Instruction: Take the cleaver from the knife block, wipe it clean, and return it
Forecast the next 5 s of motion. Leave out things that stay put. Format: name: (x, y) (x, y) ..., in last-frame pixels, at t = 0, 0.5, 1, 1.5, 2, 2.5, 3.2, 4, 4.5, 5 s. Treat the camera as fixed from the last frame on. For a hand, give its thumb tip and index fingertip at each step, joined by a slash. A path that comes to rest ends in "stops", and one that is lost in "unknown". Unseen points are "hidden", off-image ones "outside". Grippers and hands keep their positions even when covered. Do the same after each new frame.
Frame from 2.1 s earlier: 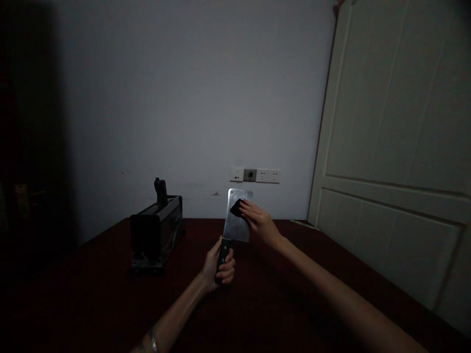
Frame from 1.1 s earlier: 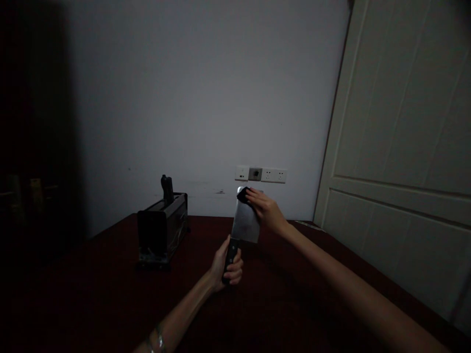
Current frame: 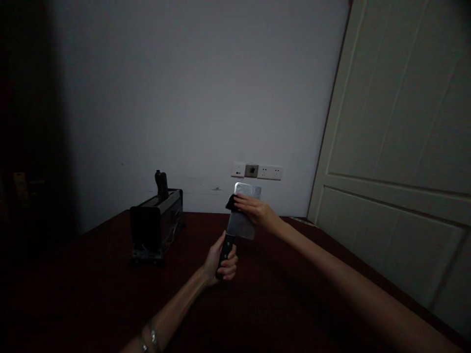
steel cleaver with black handle: (238, 222) (241, 224) (237, 219) (237, 222) (237, 223) (239, 217) (235, 211) (236, 210) (236, 211) (235, 218)
black and white wiping cloth: (233, 203) (228, 210) (236, 217) (237, 207) (233, 213) (229, 222) (223, 223) (221, 221) (220, 222) (245, 200)
right hand: (244, 211)/(233, 206) (240, 219)/(227, 215) (249, 228)/(237, 222) (248, 216)/(237, 210) (242, 220)/(231, 216) (240, 232)/(230, 225) (237, 230)/(225, 228) (234, 230)/(223, 226) (232, 231)/(221, 228) (254, 207)/(248, 199)

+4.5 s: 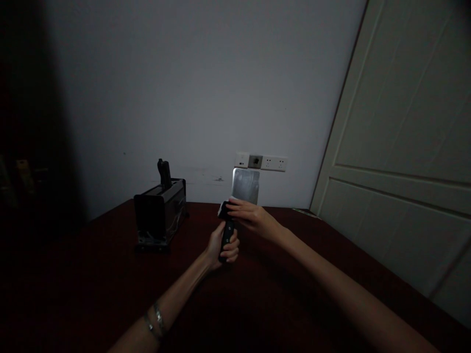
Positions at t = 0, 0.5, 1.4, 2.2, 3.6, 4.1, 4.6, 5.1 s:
steel cleaver with black handle: (241, 200) (239, 207) (235, 204) (239, 208) (245, 209) (244, 212) (246, 213) (243, 213)
black and white wiping cloth: (224, 210) (251, 189) (243, 247) (262, 257) hidden hidden (233, 231) (245, 213)
right hand: (236, 220)/(225, 216) (259, 196)/(254, 188) (241, 251)/(238, 239) (231, 225)/(228, 225) (249, 219)/(243, 225) (253, 222)/(250, 227) (255, 224)/(253, 229) (252, 226)/(249, 232)

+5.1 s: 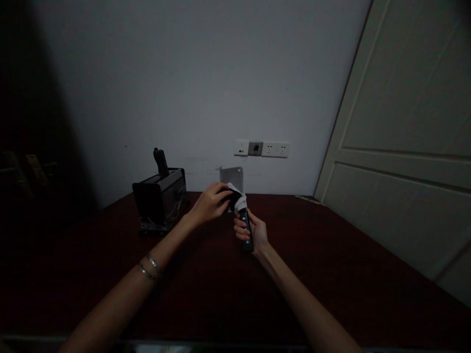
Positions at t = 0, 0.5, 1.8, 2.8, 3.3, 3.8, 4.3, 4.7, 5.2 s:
steel cleaver with black handle: (235, 198) (235, 200) (236, 204) (232, 206) (233, 203) (233, 202) (230, 195) (222, 188) (208, 173)
black and white wiping cloth: (235, 197) (234, 199) (239, 200) (232, 186) (211, 176) (223, 224) (219, 227) stops
left hand: (229, 201)/(236, 194) (237, 209)/(240, 197) (242, 211)/(240, 198) (235, 191)/(233, 182) (212, 172)/(211, 173) (225, 226)/(224, 222) (203, 200)/(208, 197) (211, 221)/(231, 203) (209, 195)/(226, 186)
right hand: (245, 210)/(242, 216) (244, 211)/(241, 217) (244, 215)/(240, 221) (240, 215)/(236, 222) (242, 213)/(238, 220) (242, 211)/(238, 219) (236, 203)/(229, 209) (225, 191)/(225, 196) (215, 176)/(211, 183)

